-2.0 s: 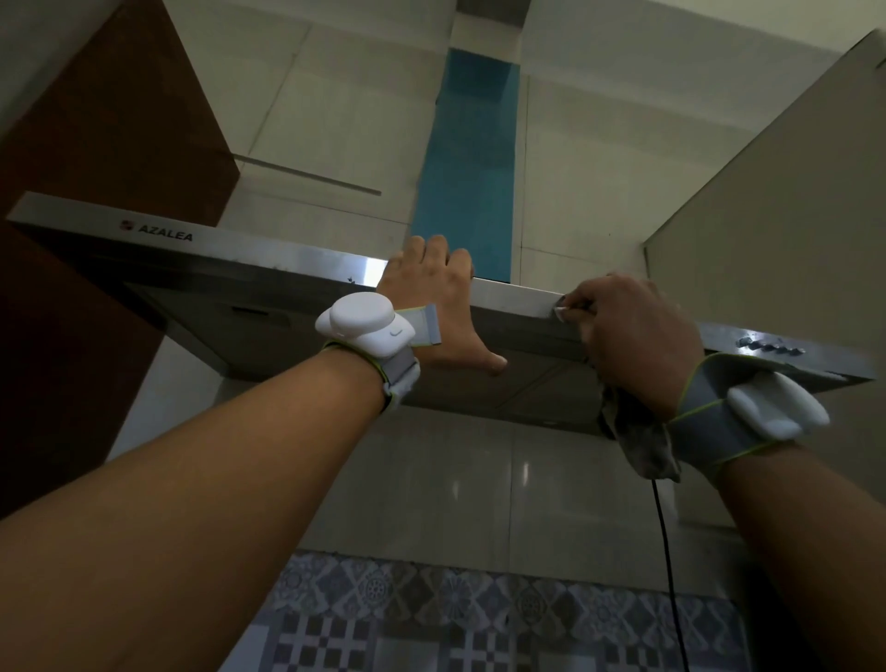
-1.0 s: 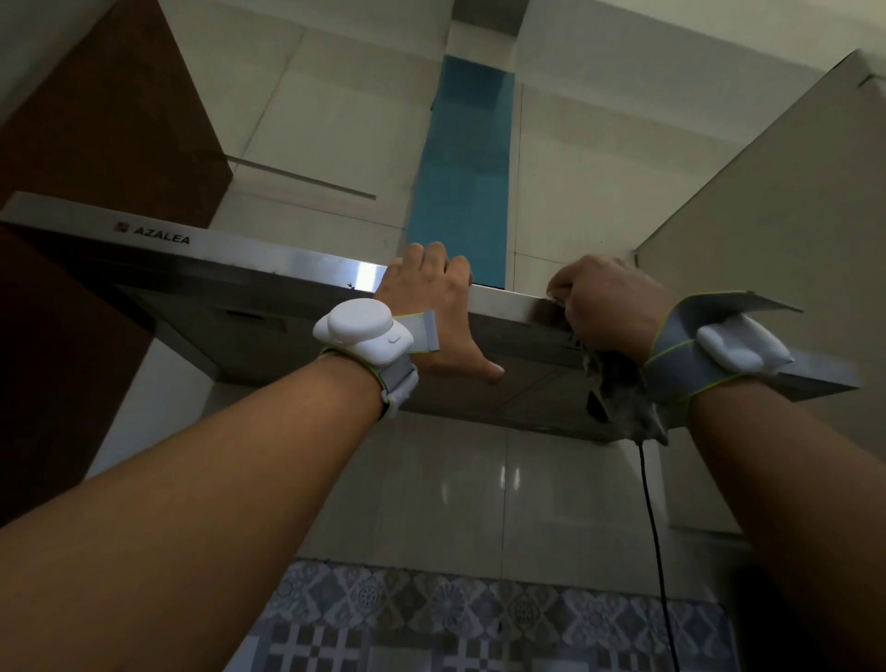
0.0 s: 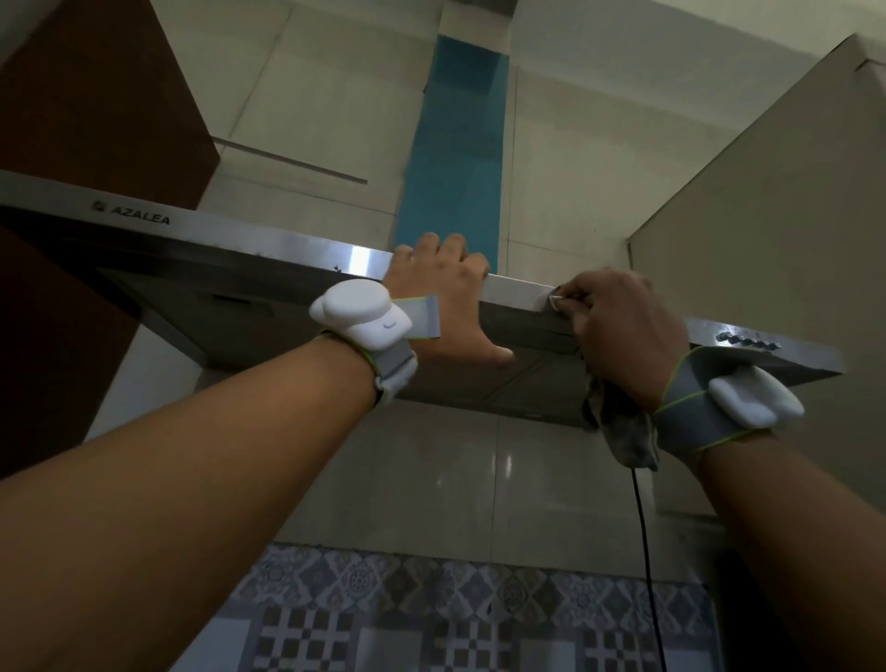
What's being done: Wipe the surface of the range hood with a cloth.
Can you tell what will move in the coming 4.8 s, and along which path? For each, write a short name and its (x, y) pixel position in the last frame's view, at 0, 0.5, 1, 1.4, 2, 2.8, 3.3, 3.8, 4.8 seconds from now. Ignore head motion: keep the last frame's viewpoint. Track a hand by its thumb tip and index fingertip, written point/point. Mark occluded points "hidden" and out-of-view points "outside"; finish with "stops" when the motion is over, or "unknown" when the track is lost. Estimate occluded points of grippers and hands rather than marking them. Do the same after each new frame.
grey and black checked cloth: (623, 424) (631, 388) (635, 413) (622, 424) (640, 432) (640, 435) (642, 435) (665, 441) (704, 445)
left hand: (520, 349)/(478, 276) (539, 363)/(503, 283) (540, 361)/(501, 284) (539, 365)/(504, 283) (570, 373)/(540, 292) (574, 370)/(534, 292) (577, 366)/(533, 292) (580, 364)/(535, 289) (585, 363)/(544, 287)
right hand: (562, 293)/(555, 291) (574, 288)/(558, 295) (555, 293)/(554, 292) (554, 296)/(548, 293) (576, 300)/(571, 297) (576, 304)/(570, 301) (582, 306)/(578, 303) (604, 313)/(601, 310) (635, 318)/(630, 316)

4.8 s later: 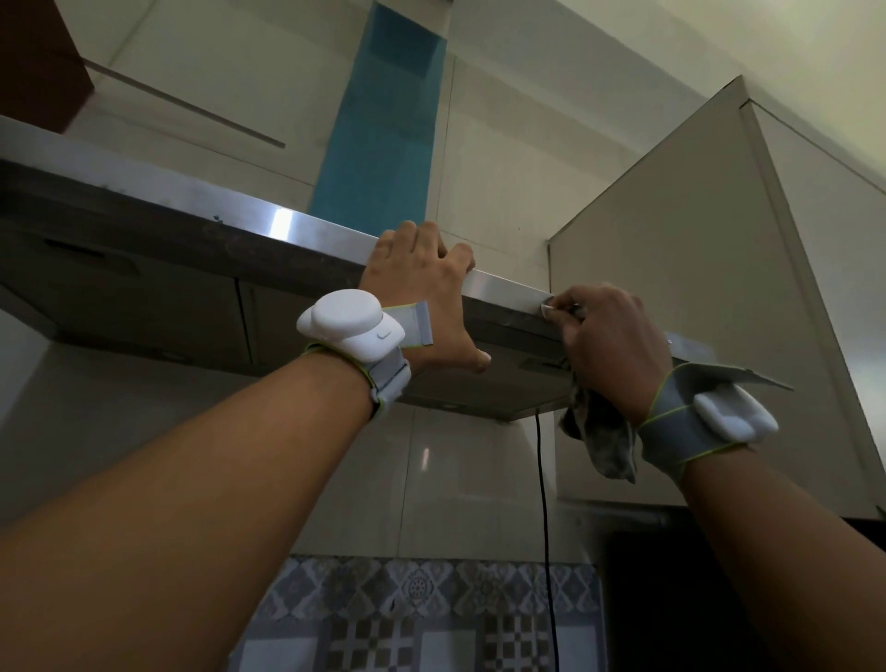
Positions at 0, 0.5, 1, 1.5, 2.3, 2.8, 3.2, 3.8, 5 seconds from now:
grey and black checked cloth: (604, 432) (612, 430) (634, 439) (663, 440) (652, 414) (650, 431) (661, 427) (673, 393) (700, 412)
left hand: (498, 348)/(462, 266) (510, 372)/(493, 280) (560, 380)/(542, 290) (578, 382)/(560, 294) (573, 372)/(554, 291) (576, 371)/(553, 293) (594, 373)/(566, 298) (602, 382)/(576, 304) (604, 378)/(564, 299)
right hand: (550, 305)/(544, 304) (556, 305)/(552, 305) (582, 315)/(574, 313) (603, 319)/(595, 318) (587, 302)/(579, 302) (591, 314)/(583, 313) (606, 314)/(597, 313) (615, 302)/(602, 307) (632, 315)/(626, 314)

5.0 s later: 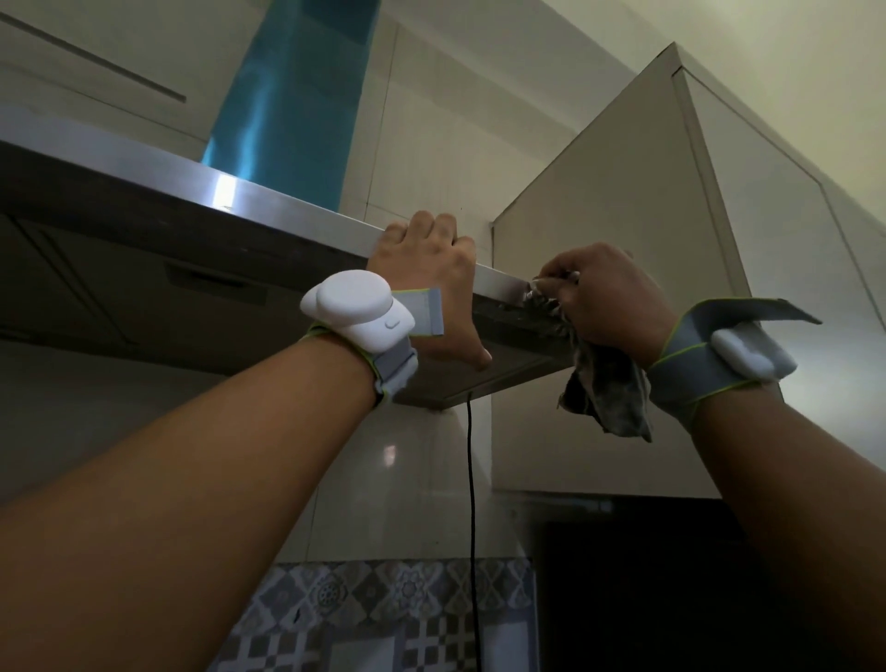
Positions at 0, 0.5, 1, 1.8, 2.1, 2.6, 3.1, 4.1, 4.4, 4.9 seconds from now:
grey and black checked cloth: (608, 388) (604, 427) (591, 419) (649, 394) (583, 394) (564, 412) (584, 437) (616, 444) (619, 416) (622, 411)
right hand: (536, 279)/(532, 280) (526, 296)/(520, 295) (522, 290)/(519, 290) (574, 282)/(567, 286) (512, 271)/(505, 275) (502, 278)/(501, 279) (536, 302)/(534, 300) (572, 315)/(573, 316) (582, 298)/(579, 299) (579, 297)/(569, 296)

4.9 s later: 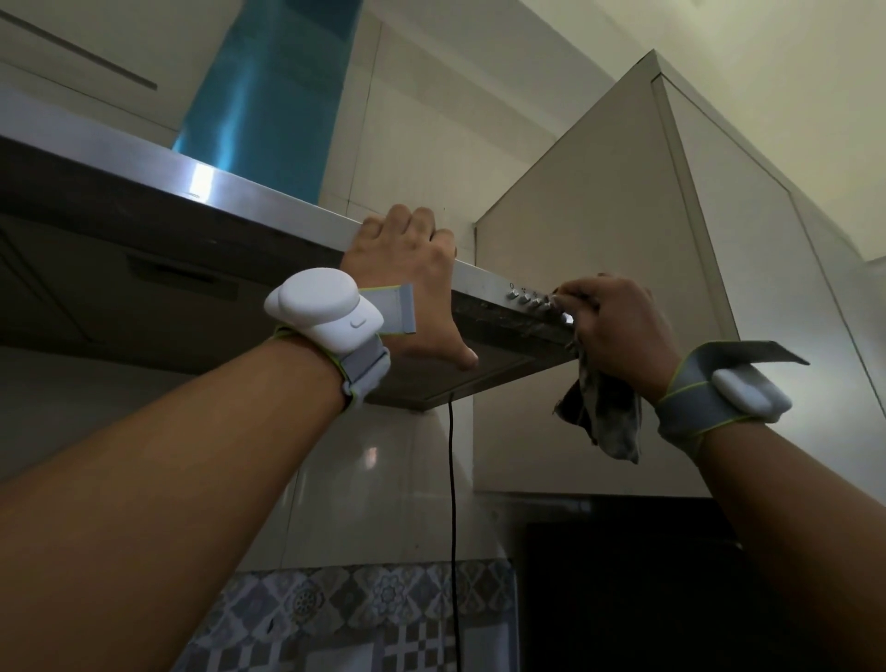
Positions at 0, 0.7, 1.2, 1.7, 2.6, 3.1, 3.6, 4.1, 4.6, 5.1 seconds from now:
grey and black checked cloth: (604, 410) (613, 438) (615, 434) (626, 435) (630, 421) (604, 441) (546, 439) (507, 404) (423, 402) (327, 399)
left hand: (484, 351)/(441, 261) (486, 350)/(440, 259) (491, 350)/(440, 257) (493, 352)/(440, 255) (492, 355)/(441, 255) (501, 355)/(442, 256) (469, 354)/(445, 257) (428, 333)/(410, 237) (318, 281)/(298, 193) (28, 54)/(71, 109)
right hand: (562, 296)/(552, 295) (570, 320)/(566, 316) (574, 317)/(570, 313) (592, 323)/(587, 318) (615, 317)/(614, 318) (570, 319)/(567, 321) (509, 295)/(505, 294) (480, 258)/(480, 270) (388, 229)/(399, 243) (282, 191)/(295, 214)

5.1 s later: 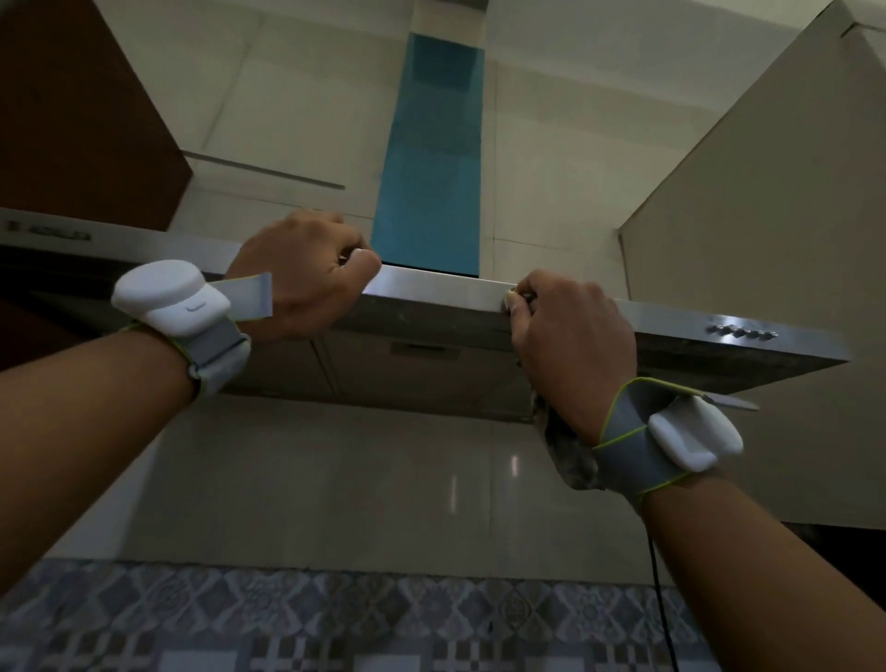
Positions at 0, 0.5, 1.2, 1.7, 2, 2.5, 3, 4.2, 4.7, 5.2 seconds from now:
grey and black checked cloth: (568, 448) (447, 439) (284, 481) (220, 422) (230, 381) (215, 375) (232, 389) (300, 398) (310, 402) (337, 407)
left hand: (373, 246)/(372, 261) (292, 232)/(324, 249) (202, 222)/(249, 237) (230, 235)/(244, 245) (226, 230)/(245, 249) (228, 223)/(238, 247) (229, 219)/(237, 244) (269, 234)/(282, 246) (297, 247)/(322, 251) (309, 253)/(318, 256)
right hand: (513, 288)/(517, 299) (407, 279)/(408, 283) (205, 301)/(223, 307) (259, 321)/(258, 337) (269, 306)/(260, 323) (265, 309)/(256, 306) (293, 318)/(289, 311) (365, 306)/(369, 303) (375, 315)/(383, 308) (400, 317)/(408, 313)

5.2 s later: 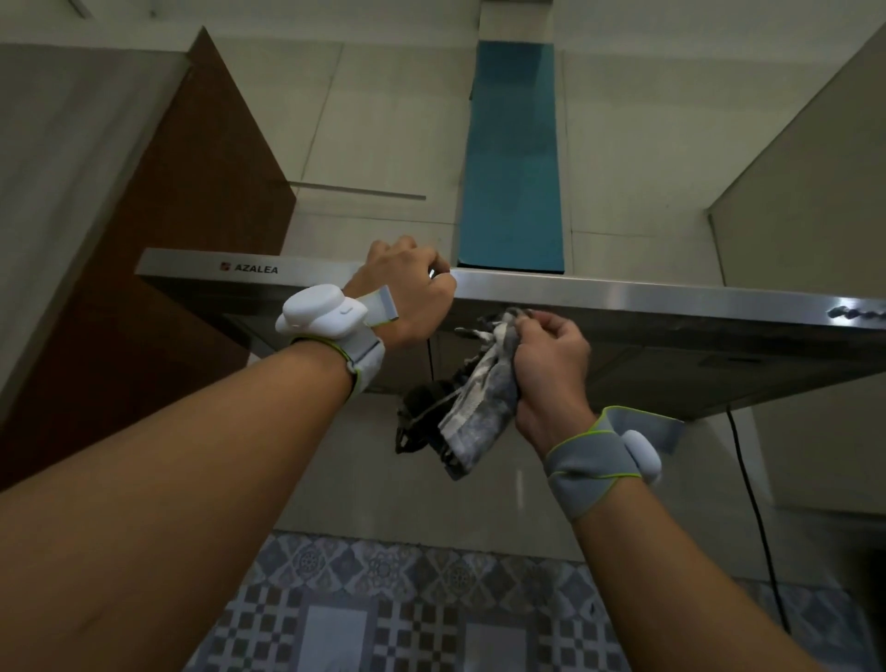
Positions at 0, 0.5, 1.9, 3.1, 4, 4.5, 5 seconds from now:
grey and black checked cloth: (467, 398) (499, 399) (580, 405) (617, 410) (649, 415) (666, 416) (680, 415)
left hand: (443, 269)/(445, 270) (483, 277)/(482, 274) (587, 279)/(587, 284) (647, 290)/(638, 275) (664, 287)/(655, 278) (703, 290)/(689, 280) (702, 289)/(688, 278)
right hand: (516, 318)/(523, 314) (548, 316)/(557, 312) (639, 322)/(650, 319) (670, 328)/(683, 328) (702, 336)/(712, 335) (719, 335)/(734, 334) (741, 333)/(752, 331)

